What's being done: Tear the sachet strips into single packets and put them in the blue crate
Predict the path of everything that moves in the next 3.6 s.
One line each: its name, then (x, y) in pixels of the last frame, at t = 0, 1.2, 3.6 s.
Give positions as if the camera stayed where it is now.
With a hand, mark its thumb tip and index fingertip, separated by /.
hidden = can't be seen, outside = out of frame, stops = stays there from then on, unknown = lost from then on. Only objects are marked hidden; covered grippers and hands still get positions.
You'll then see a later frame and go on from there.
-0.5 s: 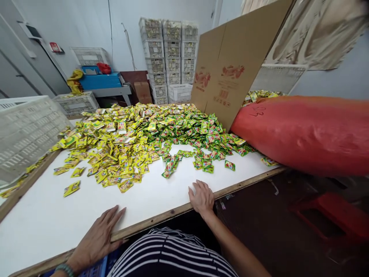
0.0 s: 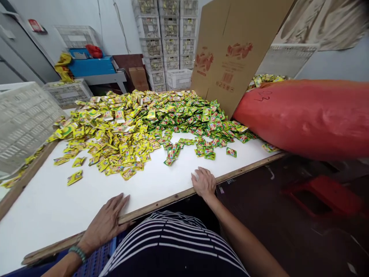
right hand: (193, 175)/(194, 172) (191, 173)/(191, 171) (190, 120)/(192, 119)

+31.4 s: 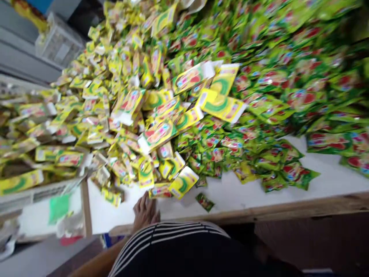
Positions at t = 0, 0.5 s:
left hand: (154, 212)/(156, 199) (162, 216)/(153, 200)

